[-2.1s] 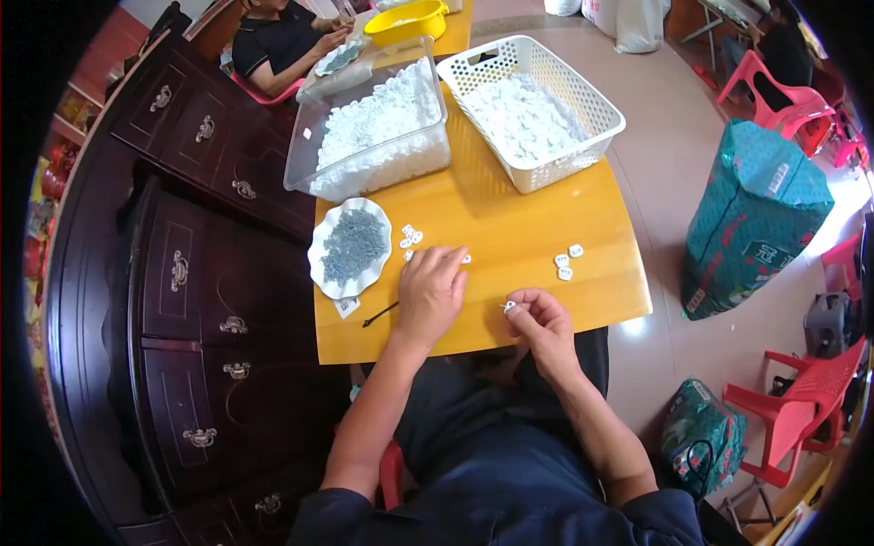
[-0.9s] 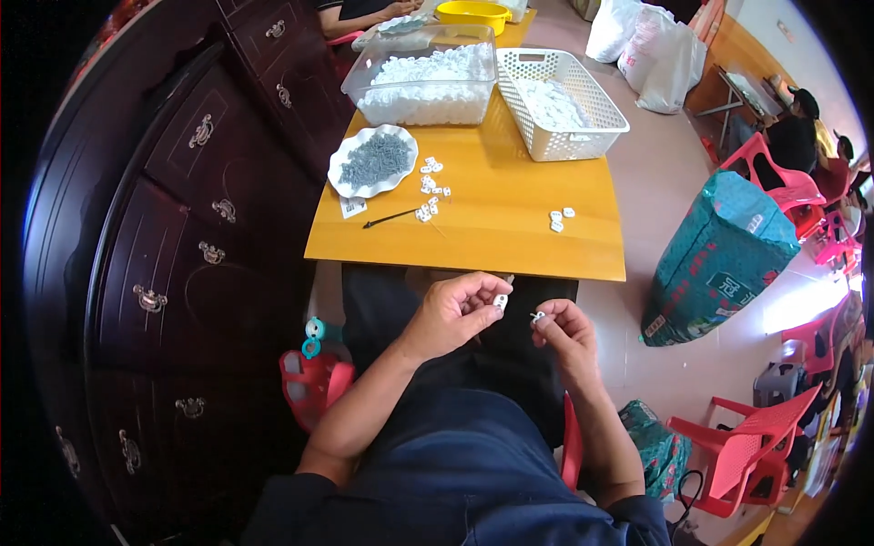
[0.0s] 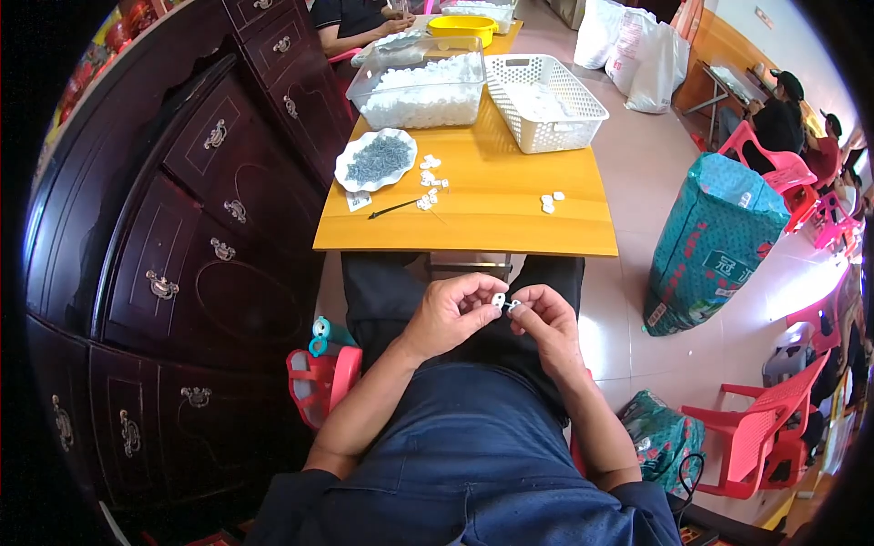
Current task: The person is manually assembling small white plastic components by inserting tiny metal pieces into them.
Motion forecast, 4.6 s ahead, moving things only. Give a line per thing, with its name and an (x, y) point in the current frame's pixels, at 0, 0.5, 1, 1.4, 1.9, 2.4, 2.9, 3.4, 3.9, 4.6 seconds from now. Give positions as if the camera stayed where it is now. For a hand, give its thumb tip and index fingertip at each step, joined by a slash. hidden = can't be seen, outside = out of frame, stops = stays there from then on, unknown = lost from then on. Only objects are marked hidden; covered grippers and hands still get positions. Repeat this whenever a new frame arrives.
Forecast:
small white plastic piece: (498, 299) (502, 304) (503, 311) (505, 302) (502, 304) (505, 307) (505, 304) (506, 302) (517, 295) (506, 298)
left hand: (497, 308)/(503, 288) (498, 311)/(505, 293) (499, 317)/(511, 298) (507, 311)/(511, 283) (507, 313)/(509, 289) (509, 314)/(513, 290) (506, 312)/(511, 289) (508, 307)/(511, 290) (604, 374)/(609, 362) (698, 466)/(700, 443)

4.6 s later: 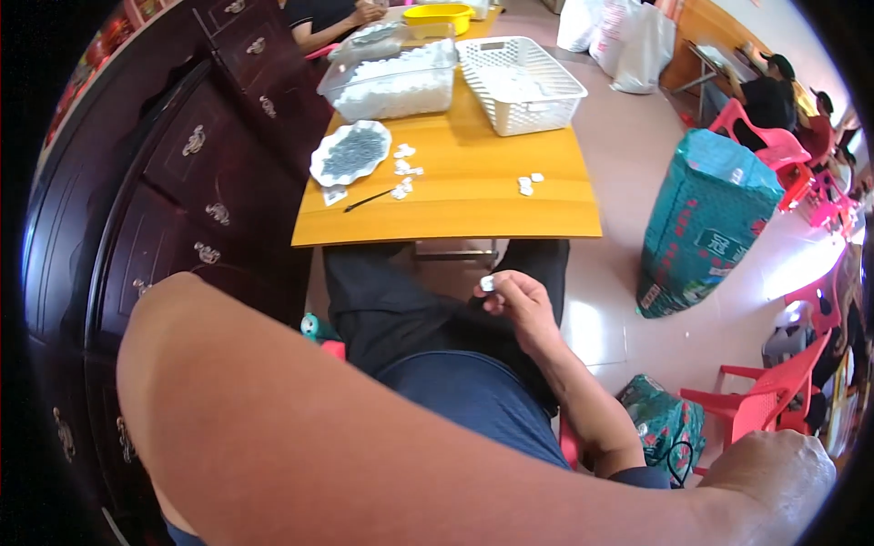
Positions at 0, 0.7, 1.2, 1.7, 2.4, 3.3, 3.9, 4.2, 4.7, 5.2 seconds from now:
small white plastic piece: (488, 284) (481, 280) (478, 282) (479, 282) (530, 249) (543, 194) stops
small white plastic piece: (486, 284) (479, 280) (477, 281) (478, 281) (529, 249) (543, 194) stops
left hand: (688, 464)/(691, 438) (718, 524)/(717, 494) outside/(720, 519) (470, 408)/(477, 385) (407, 209)/(404, 208) (435, 192)/(430, 195) (473, 267)/(468, 262) (472, 270)/(470, 267) (462, 262)/(462, 256) (450, 249)/(452, 244)
right hand: (497, 276)/(487, 287) (489, 272)/(474, 283) (488, 275)/(474, 283) (494, 274)/(478, 281) (538, 240)/(536, 254) (550, 189)/(555, 197) (446, 174)/(452, 171) (435, 175)/(446, 174) (451, 177)/(459, 175) (460, 196)/(461, 197)

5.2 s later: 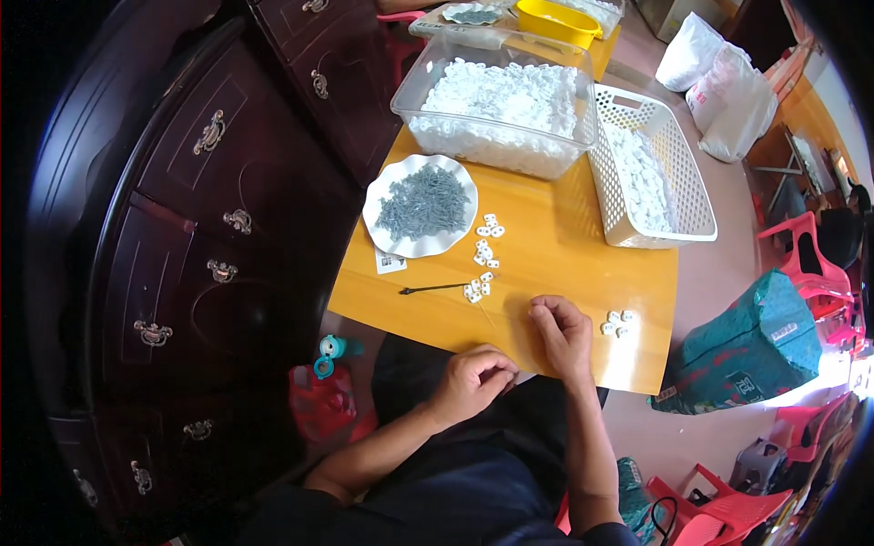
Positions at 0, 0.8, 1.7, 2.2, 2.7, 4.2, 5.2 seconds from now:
left hand: (508, 372)/(512, 370) (502, 309)/(507, 288) (510, 313)/(518, 292) (512, 312)/(519, 286) (489, 236)/(489, 228) (501, 297)/(505, 289) (502, 312)/(507, 301)
right hand: (536, 309)/(535, 306) (533, 316)/(529, 309) (527, 318)/(535, 312) (526, 317)/(536, 312) (528, 314)/(537, 310) (535, 315)/(543, 312) (539, 324)/(546, 322)

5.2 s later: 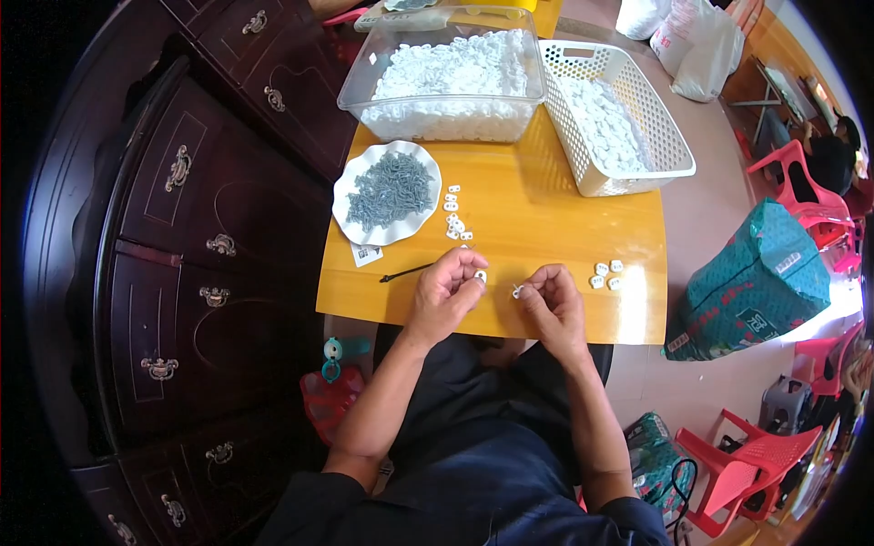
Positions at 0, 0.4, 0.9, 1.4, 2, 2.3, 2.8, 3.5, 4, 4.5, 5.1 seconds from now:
small white plastic piece: (481, 276) (493, 278) (482, 277) (478, 270) (493, 281) (500, 285) (500, 284) (506, 290) stops
left hand: (484, 282)/(487, 270) (488, 282)/(492, 274) (486, 282)/(492, 273) (481, 273)/(488, 259) (487, 279)/(497, 269) (492, 284)/(500, 273) (492, 286)/(499, 277) (508, 305)/(511, 282) (506, 303)/(510, 282) (505, 304)/(512, 286) (504, 302)/(517, 284)
right hand: (524, 288)/(531, 285) (524, 287)/(531, 283) (525, 289)/(534, 282) (523, 288)/(531, 284) (513, 295)/(522, 290) (512, 296)/(521, 292) (514, 294)/(522, 291) (517, 293)/(525, 287) (520, 289)/(520, 285) (517, 290)/(508, 298) (516, 292)/(512, 287)

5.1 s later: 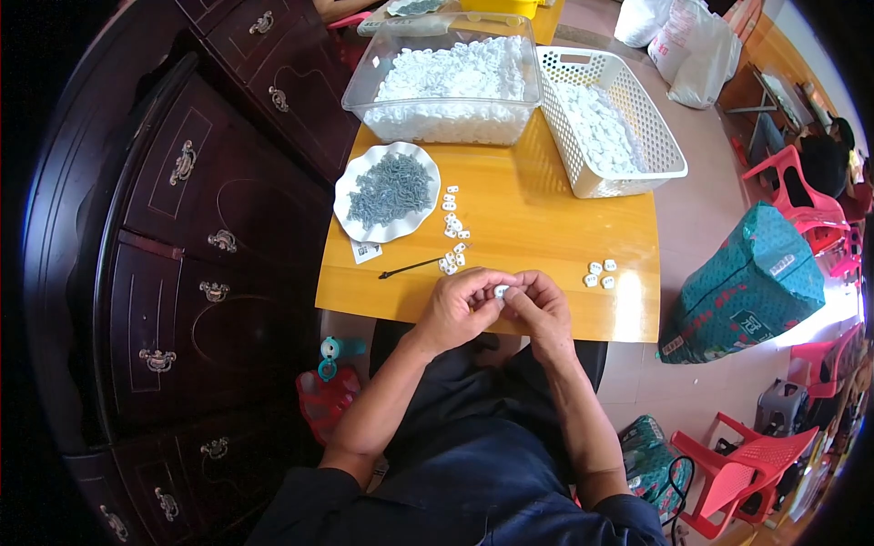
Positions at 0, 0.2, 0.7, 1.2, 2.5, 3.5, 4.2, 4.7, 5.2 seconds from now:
small white plastic piece: (503, 292) (500, 292) (501, 290) (502, 288) (496, 295) (533, 284) (580, 263) stops
small white plastic piece: (500, 291) (499, 290) (500, 289) (501, 287) (495, 294) (533, 284) (580, 263) stops
left hand: (499, 300)/(512, 282) (498, 298)/(511, 279) (501, 296)/(510, 273) (501, 296)/(505, 271) (495, 304)/(498, 287) (481, 277)/(480, 259) (471, 243)/(469, 242) (493, 257)/(487, 254) (494, 267)/(491, 265)
right hand: (511, 290)/(508, 285) (510, 290)/(505, 284) (512, 287)/(507, 283) (513, 287)/(508, 283) (507, 291)/(511, 294) (542, 281)/(548, 287) (571, 261)/(575, 259) (507, 260)/(498, 262) (508, 263)/(499, 269)

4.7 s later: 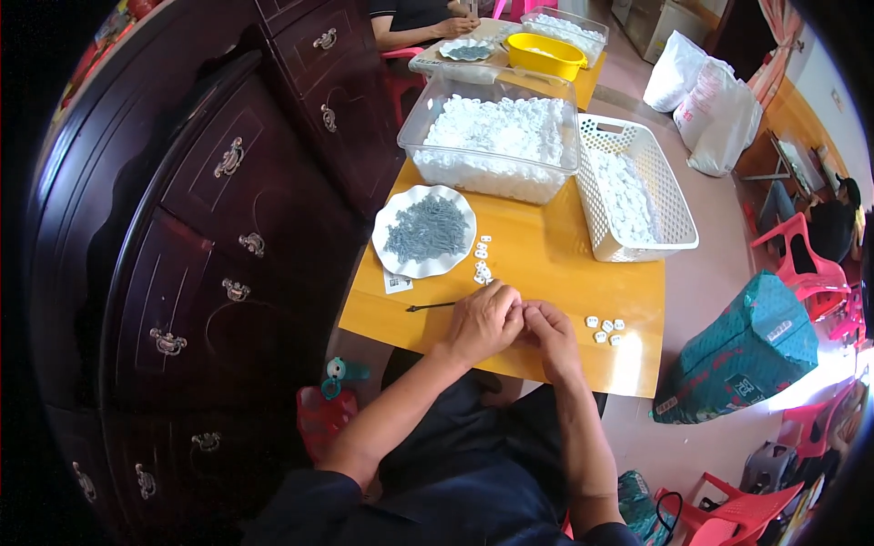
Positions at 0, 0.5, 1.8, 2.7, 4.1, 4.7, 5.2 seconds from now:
small white plastic piece: (481, 254) (481, 254) (480, 254) hidden (515, 337) stops
left hand: (516, 306)/(510, 303) (515, 315)/(513, 313) (458, 288)/(459, 285) (460, 289)/(462, 285) (504, 331)/(508, 320) stops
right hand: (527, 310)/(518, 311) (528, 313)/(518, 318) (494, 254)/(495, 249) (523, 265)/(525, 263) (520, 336)/(525, 327) (515, 339)/(521, 334) (522, 341)/(529, 338)

